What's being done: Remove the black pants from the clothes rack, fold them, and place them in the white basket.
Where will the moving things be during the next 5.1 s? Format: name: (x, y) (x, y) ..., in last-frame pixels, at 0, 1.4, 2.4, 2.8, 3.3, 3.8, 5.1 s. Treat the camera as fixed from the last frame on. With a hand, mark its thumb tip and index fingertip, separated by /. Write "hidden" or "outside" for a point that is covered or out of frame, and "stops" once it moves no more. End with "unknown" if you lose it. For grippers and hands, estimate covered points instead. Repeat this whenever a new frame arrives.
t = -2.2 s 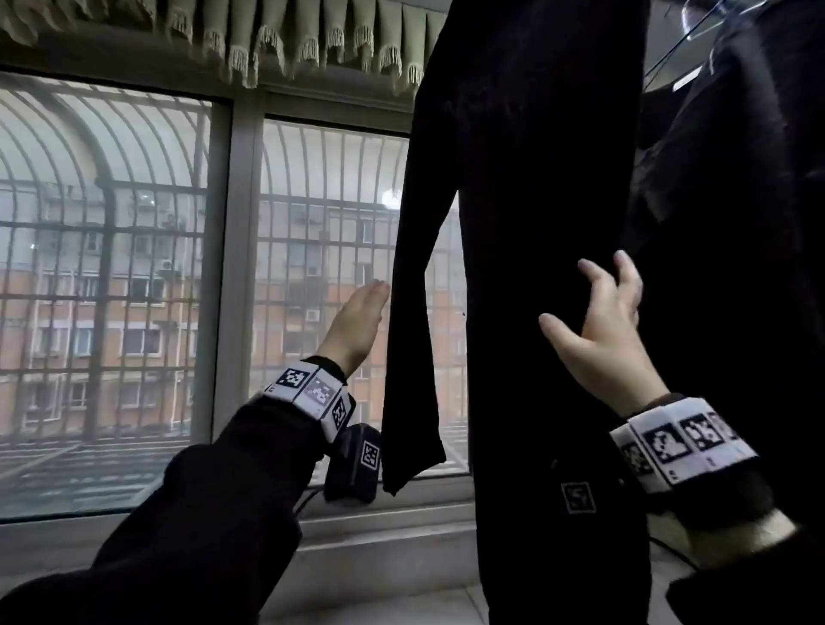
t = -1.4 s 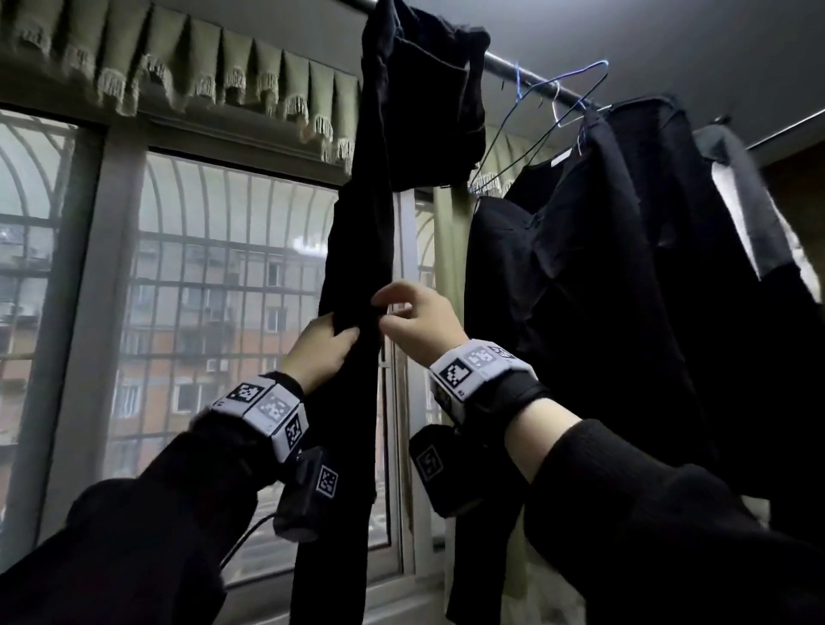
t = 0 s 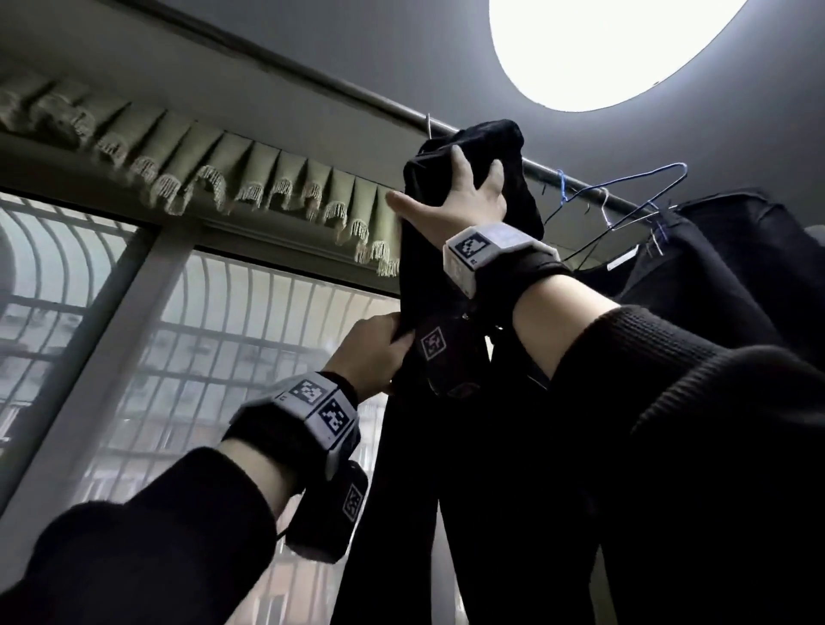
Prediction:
black pants: (438, 348) (380, 357) outside outside outside outside outside
left hand: (416, 331)/(419, 346) (406, 383)/(393, 296) outside outside outside outside outside
right hand: (395, 196)/(457, 144) (472, 260)/(478, 272) outside outside outside outside outside

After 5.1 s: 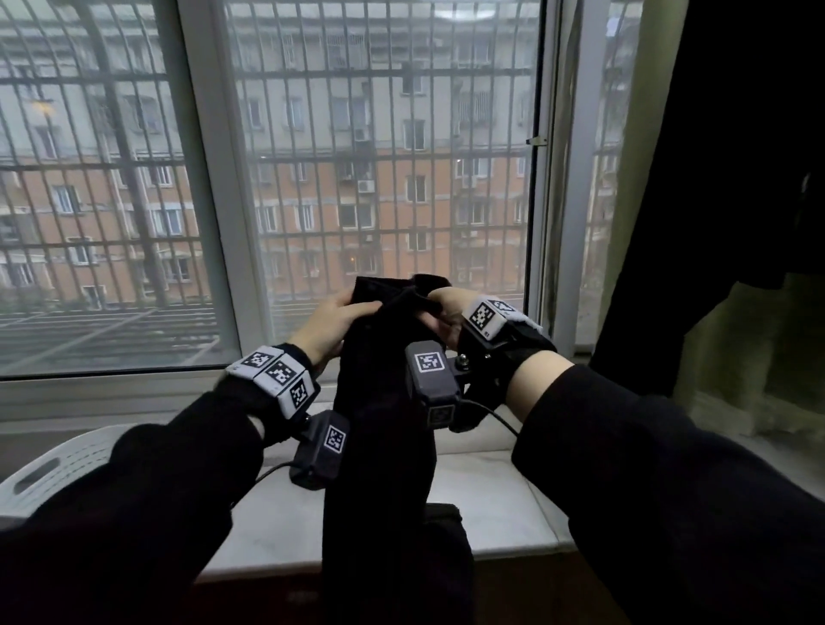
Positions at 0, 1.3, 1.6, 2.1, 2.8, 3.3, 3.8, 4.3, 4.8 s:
black pants: (384, 451) (391, 345) (424, 338) (431, 349) (454, 360) (456, 339) (468, 342) (424, 319) (458, 341)
left hand: (379, 303)/(388, 296) (338, 367)/(329, 341) (398, 397)/(381, 393) (390, 404)/(384, 389) (400, 473)/(399, 474) (417, 443)/(401, 432) (435, 453)/(426, 436) (331, 366)/(308, 354) (376, 356)/(383, 344)
right hand: (430, 287)/(429, 300) (366, 178)/(381, 165) (408, 146)/(425, 134) (448, 165)/(462, 147) (479, 182)/(496, 174) (479, 174)/(495, 164) (497, 177)/(515, 170) (533, 197)/(558, 201) (549, 247)/(582, 241)

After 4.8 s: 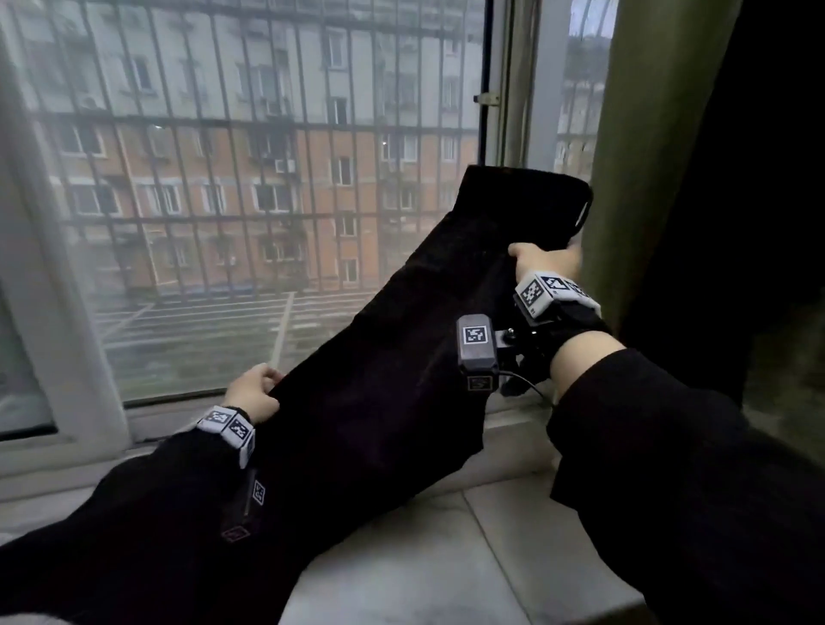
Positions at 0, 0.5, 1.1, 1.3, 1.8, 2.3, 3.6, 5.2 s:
black pants: (393, 380) (428, 539) (376, 552) (376, 493) (422, 571) (386, 556) (288, 588) outside
left hand: (273, 404)/(283, 383) (352, 605)/(353, 560) (285, 586)/(281, 586) (265, 462)/(265, 455) outside/(374, 598) outside/(202, 617) (143, 491)/(208, 502) outside
right hand: (520, 242)/(562, 233) (441, 369)/(451, 349) (412, 349)/(421, 324) (440, 327)/(451, 308) (482, 349)/(487, 330) (491, 340)/(504, 326) (261, 519)/(275, 483) outside/(337, 566)

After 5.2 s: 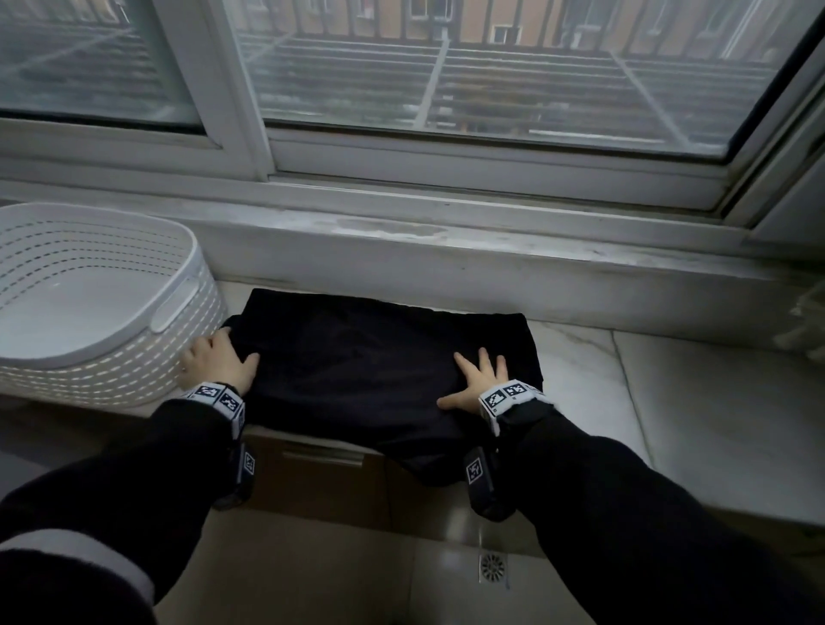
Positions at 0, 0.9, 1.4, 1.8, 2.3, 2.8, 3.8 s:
black pants: (380, 374) (391, 375) (454, 266) (426, 170) (309, 154) (369, 287) (373, 282)
left hand: (254, 360)/(223, 338) (388, 394)/(376, 356) (463, 157)/(463, 110) outside outside (275, 211)/(298, 213) (336, 148)/(301, 95)

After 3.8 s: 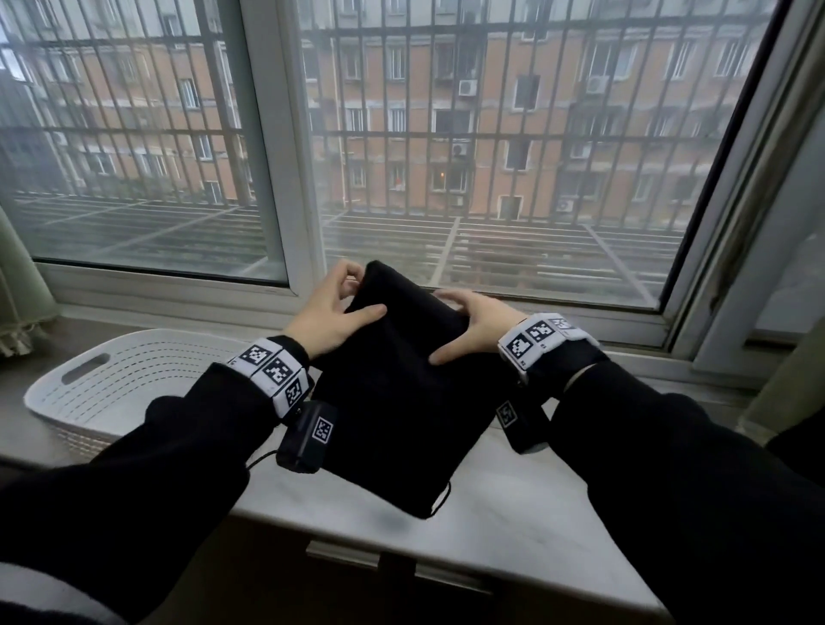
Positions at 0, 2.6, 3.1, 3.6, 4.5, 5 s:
black pants: (402, 387) (152, 378) (152, 396) (154, 414) (160, 434) (168, 413)
left hand: (388, 311)/(371, 285) (87, 375)/(49, 367) (116, 407)/(124, 402) (126, 425)/(137, 418) (104, 432)/(118, 430) (109, 434)/(110, 437)

